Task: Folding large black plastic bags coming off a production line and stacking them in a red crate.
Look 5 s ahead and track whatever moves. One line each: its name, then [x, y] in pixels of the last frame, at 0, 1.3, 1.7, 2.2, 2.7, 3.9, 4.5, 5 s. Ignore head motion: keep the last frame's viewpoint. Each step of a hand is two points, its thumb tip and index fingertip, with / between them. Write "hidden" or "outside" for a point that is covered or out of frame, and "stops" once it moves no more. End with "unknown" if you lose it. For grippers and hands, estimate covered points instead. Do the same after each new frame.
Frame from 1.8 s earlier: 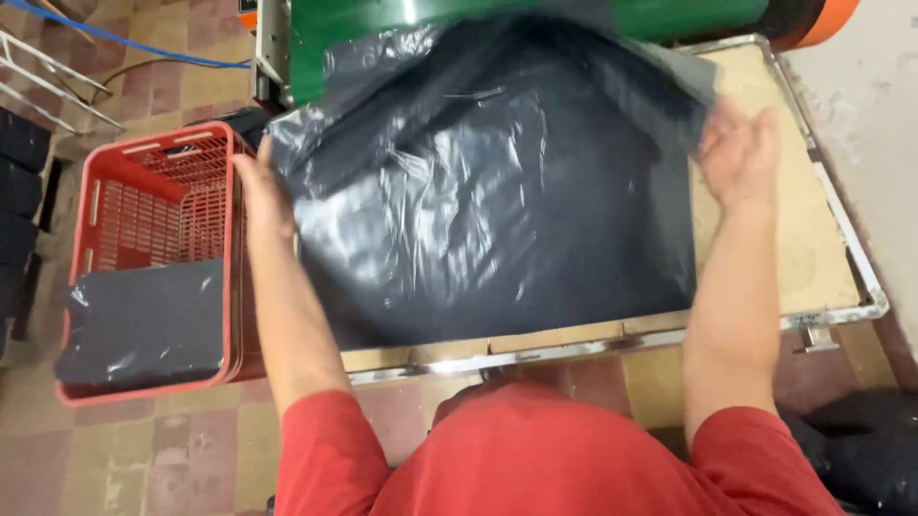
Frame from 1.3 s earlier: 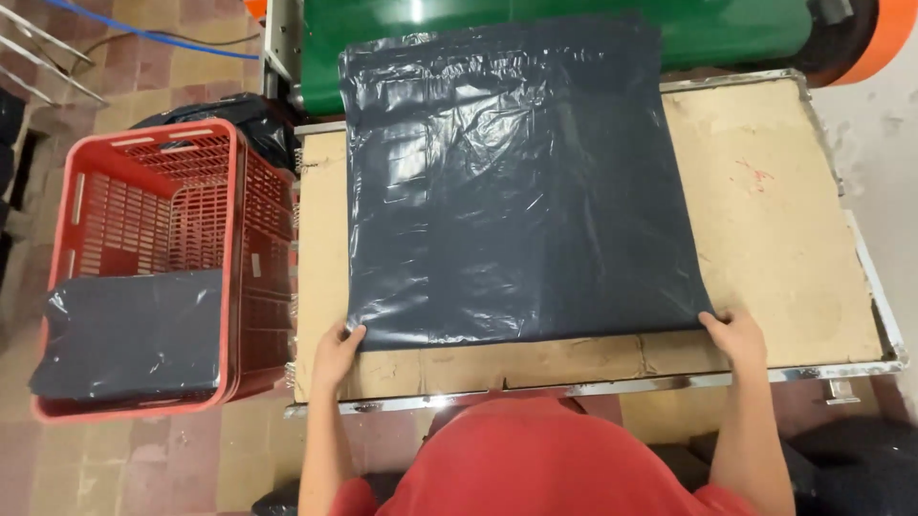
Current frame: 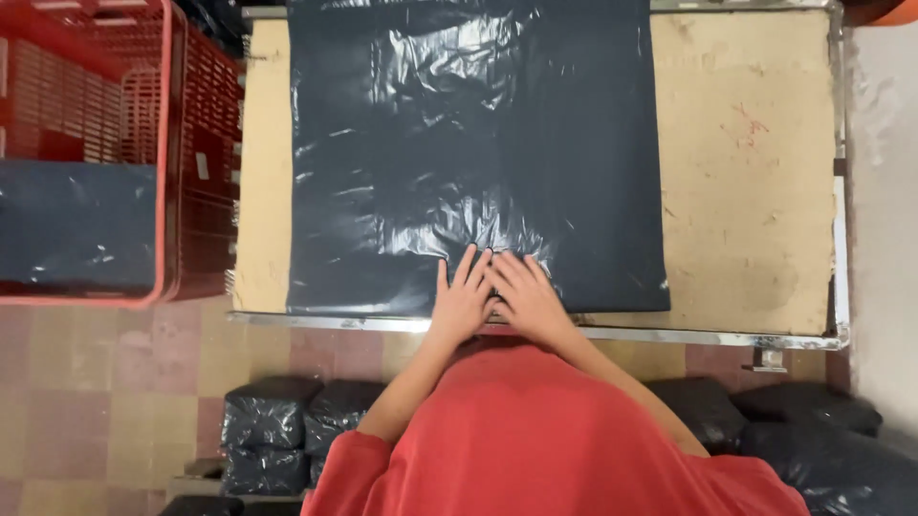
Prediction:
large black plastic bag bundle: [476, 151] [470, 125] [476, 118] [478, 177] [473, 167] [445, 182] [453, 193] [467, 193]
left hand: [491, 299]/[490, 261] [449, 92]/[441, 54] [435, 84]/[431, 49] [316, 117]/[322, 96] [384, 66]/[371, 35] [275, 216]/[277, 207] [429, 235]/[421, 201] [446, 190]/[443, 155]
right hand: [497, 304]/[490, 268] outside outside [639, 99]/[632, 102] [543, 68]/[547, 37] [617, 228]/[612, 231] [421, 258]/[425, 213] [472, 181]/[479, 146]

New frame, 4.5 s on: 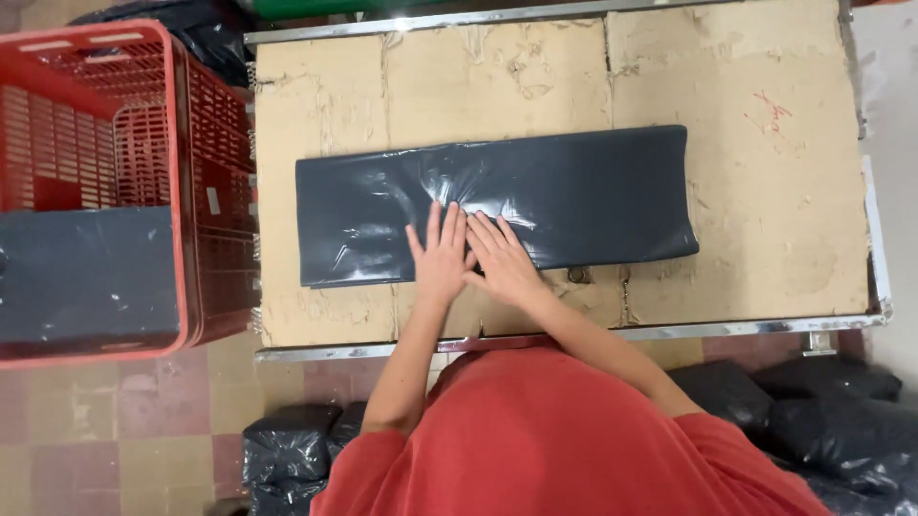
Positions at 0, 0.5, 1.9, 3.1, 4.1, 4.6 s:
large black plastic bag bundle: [495, 205] [507, 203] [589, 214] [608, 226] [382, 326] outside
left hand: [474, 251]/[461, 216] [486, 203]/[479, 167] [485, 203]/[481, 226] [569, 210]/[539, 168] [353, 393]/[245, 349] outside
right hand: [467, 275]/[468, 229] [510, 190]/[515, 155] [595, 281]/[575, 273] [574, 327]/[585, 274] [476, 288]/[503, 274] [123, 265]/[108, 238]

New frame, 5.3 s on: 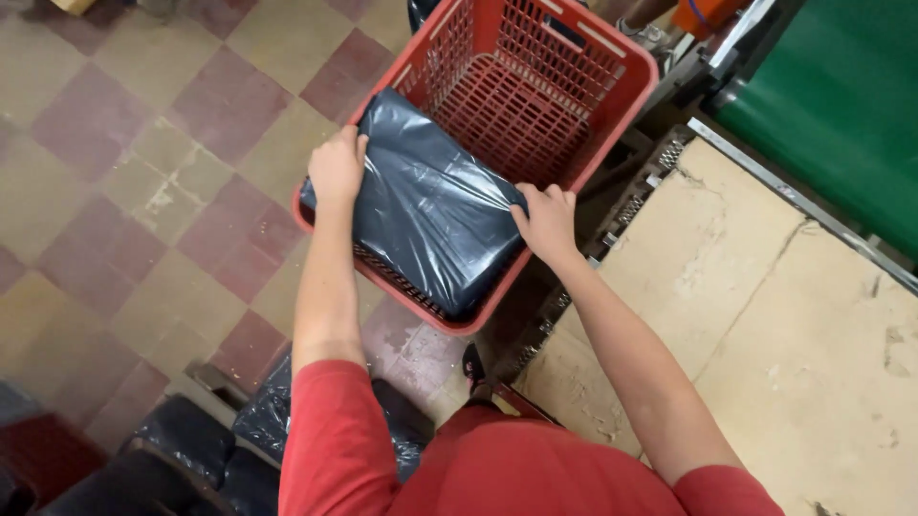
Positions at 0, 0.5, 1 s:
large black plastic bag bundle: [423, 201] [419, 225] [428, 222]
left hand: [364, 137]/[352, 140] [418, 168]/[413, 131] [445, 190]/[430, 145]
right hand: [511, 208]/[516, 190] [480, 250]/[486, 200] [457, 307]/[462, 221]

